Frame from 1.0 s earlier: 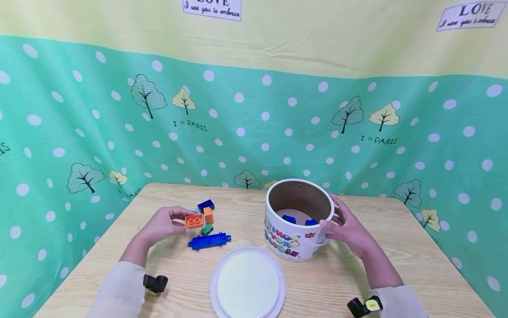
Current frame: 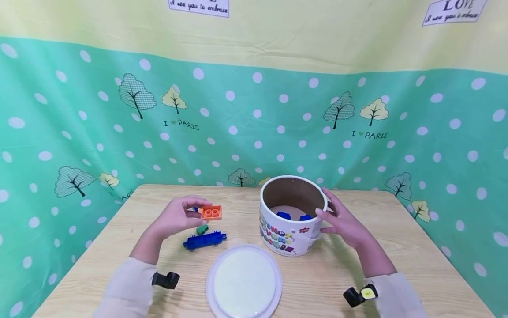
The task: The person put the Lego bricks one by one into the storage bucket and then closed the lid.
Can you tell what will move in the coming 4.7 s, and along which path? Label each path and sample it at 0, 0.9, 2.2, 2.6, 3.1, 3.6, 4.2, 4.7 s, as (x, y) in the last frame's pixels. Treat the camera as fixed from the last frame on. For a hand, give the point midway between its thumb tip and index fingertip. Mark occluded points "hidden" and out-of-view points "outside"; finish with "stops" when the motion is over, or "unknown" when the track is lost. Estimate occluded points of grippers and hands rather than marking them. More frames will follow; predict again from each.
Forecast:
orange rectangular Lego brick: (211, 213) (238, 201) (275, 176) (286, 172) (294, 170) (296, 179) (289, 214) (289, 214)
left hand: (205, 216) (232, 203) (269, 177) (280, 171) (288, 167) (293, 175) (283, 174) (257, 183)

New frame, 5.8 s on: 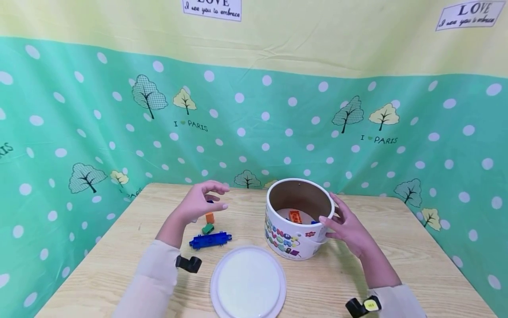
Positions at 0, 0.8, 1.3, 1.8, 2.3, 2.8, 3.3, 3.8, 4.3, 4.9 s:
long blue Lego chassis piece: (210, 240) (210, 240) (210, 240) (210, 240) (212, 240) (211, 244) (213, 242) (218, 236) (226, 228) (235, 215)
left hand: (224, 199) (205, 216) (198, 229) (197, 239) (199, 244) (195, 248) (197, 246) (200, 240) (207, 231) (215, 217)

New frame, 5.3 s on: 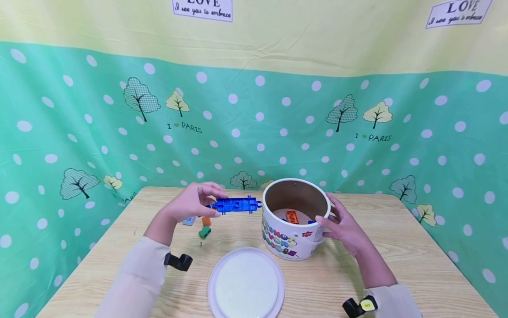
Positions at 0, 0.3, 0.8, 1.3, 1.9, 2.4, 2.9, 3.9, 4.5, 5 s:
long blue Lego chassis piece: (237, 205) (241, 198) (258, 191) (274, 185) (291, 183) (301, 185) (303, 187) (292, 214) stops
left hand: (221, 207) (226, 202) (242, 193) (260, 185) (279, 180) (288, 180) (293, 180) (277, 180) (258, 183) (240, 189)

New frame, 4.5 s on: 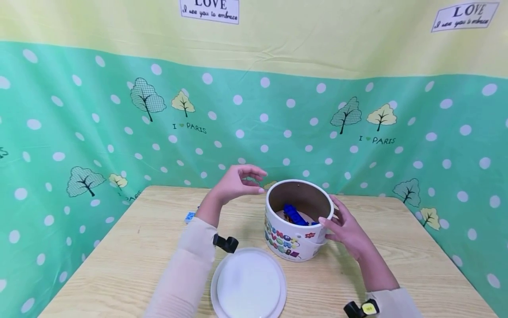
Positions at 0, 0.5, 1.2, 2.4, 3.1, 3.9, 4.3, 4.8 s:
light blue square Lego brick: (190, 217) (190, 217) (190, 217) (190, 217) (191, 217) (192, 223) (194, 223) (205, 220)
left hand: (262, 184) (243, 189) (217, 202) (188, 218) (190, 222) (187, 226) (189, 225) (199, 223)

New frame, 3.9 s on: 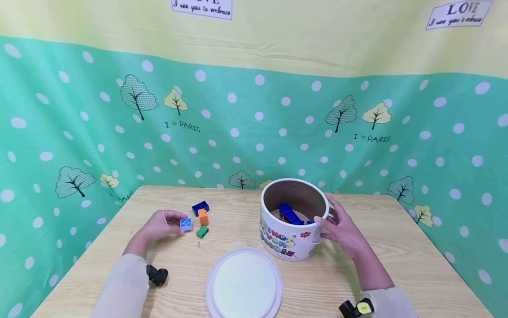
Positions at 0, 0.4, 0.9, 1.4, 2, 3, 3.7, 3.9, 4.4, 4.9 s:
light blue square Lego brick: (186, 224) (188, 224) (199, 221) (207, 218) (224, 212) (264, 193) (284, 185) (288, 185) (293, 186) (299, 217)
left hand: (181, 227) (183, 225) (194, 223) (202, 221) (219, 214) (260, 195) (281, 185) (284, 185) (290, 185) (289, 187)

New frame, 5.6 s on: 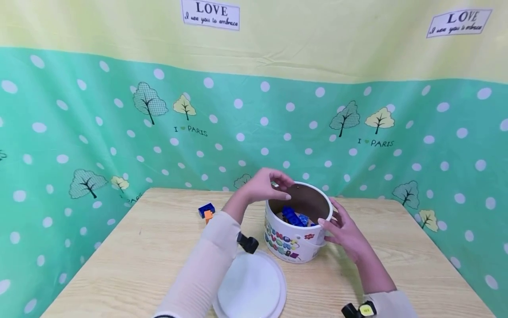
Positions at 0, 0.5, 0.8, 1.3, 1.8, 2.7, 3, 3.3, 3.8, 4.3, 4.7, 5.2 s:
orange stepped Lego brick: (209, 216) (209, 216) (209, 216) (209, 216) (209, 216) (209, 216) (209, 217) (209, 216) (210, 215) (217, 210) (228, 206) (239, 201)
left hand: (289, 193) (267, 206) (255, 209) (237, 211) (220, 214) (207, 218) (208, 219) (207, 219) (206, 217) (213, 212) (225, 208) (237, 202)

